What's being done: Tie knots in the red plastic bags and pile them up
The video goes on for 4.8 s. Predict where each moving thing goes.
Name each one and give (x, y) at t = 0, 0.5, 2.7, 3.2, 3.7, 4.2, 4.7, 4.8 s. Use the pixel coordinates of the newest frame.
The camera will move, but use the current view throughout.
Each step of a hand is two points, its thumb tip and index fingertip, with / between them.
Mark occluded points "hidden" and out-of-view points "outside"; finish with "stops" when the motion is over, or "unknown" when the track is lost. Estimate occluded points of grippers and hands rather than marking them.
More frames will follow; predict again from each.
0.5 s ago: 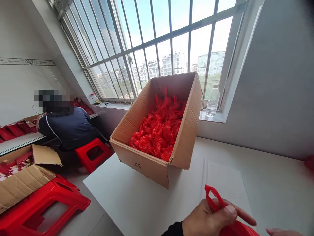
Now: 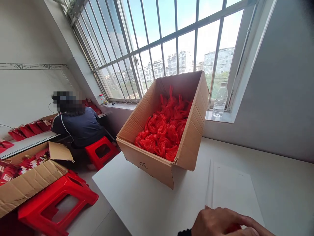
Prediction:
red plastic bag: outside outside hidden hidden (157, 126) stops
red plastic bag: outside outside outside outside (280, 206) outside (249, 235) (253, 235)

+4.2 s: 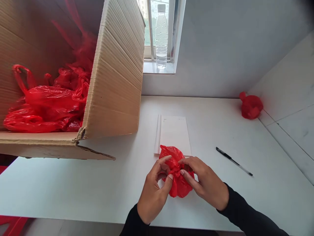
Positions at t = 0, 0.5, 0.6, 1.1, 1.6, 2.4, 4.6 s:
red plastic bag: (176, 173) (174, 172) (177, 171) (186, 179) (187, 171) (180, 165) (175, 177)
left hand: (172, 174)/(171, 159) (166, 168)/(168, 157) (169, 168)/(169, 157) (164, 165)/(169, 150) (173, 165)/(179, 163) (152, 159)/(152, 155) (154, 174)/(152, 171)
right hand: (184, 171)/(179, 166) (184, 170)/(182, 166) (180, 177)/(178, 171) (196, 168)/(197, 172) (212, 149)/(203, 139) (212, 153)/(209, 154) (198, 181)/(197, 190)

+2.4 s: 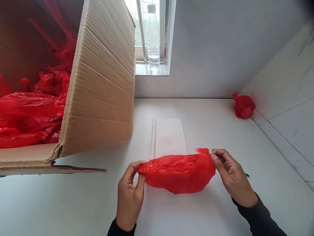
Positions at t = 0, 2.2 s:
red plastic bag: (178, 173) (172, 188)
left hand: (148, 169)/(148, 164) (149, 188)/(147, 183)
right hand: (210, 158)/(207, 159) (197, 189)/(196, 200)

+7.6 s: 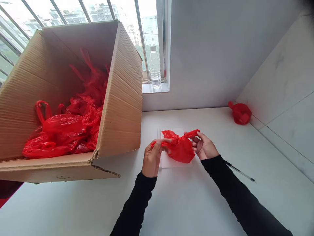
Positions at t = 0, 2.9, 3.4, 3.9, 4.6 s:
red plastic bag: (180, 147) (70, 147) (75, 137) (80, 128) (80, 128)
red plastic bag: (241, 113) hidden (235, 104) (208, 125) (194, 173)
left hand: (161, 140)/(164, 151) (95, 126)/(92, 121) unknown

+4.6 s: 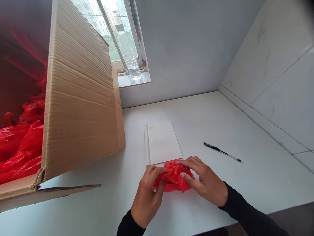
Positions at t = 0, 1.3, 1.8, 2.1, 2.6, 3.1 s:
red plastic bag: (173, 178) (176, 189) (175, 186) (174, 185) (171, 177) (172, 174)
left hand: (164, 177)/(171, 173) (168, 181)/(173, 179) (166, 180)/(167, 175) (162, 177)/(165, 175) (154, 176)/(159, 168) (147, 176)/(153, 166)
right hand: (183, 173)/(177, 169) (177, 173)/(177, 175) (179, 165)/(180, 172) (179, 166)/(181, 171) (184, 160)/(184, 166) (192, 161)/(191, 150)

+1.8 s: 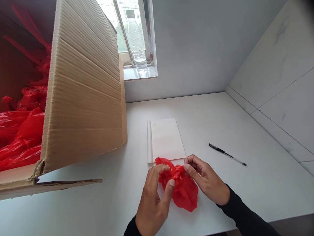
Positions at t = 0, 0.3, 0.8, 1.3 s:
red plastic bag: (181, 186) (179, 184) (177, 177) (177, 173)
left hand: (171, 179)/(173, 173) (167, 176)/(170, 173) (159, 174)/(164, 166) (150, 173)/(158, 163)
right hand: (186, 164)/(186, 172) (186, 166)/(186, 171) (191, 159)/(189, 166) (199, 162)/(197, 149)

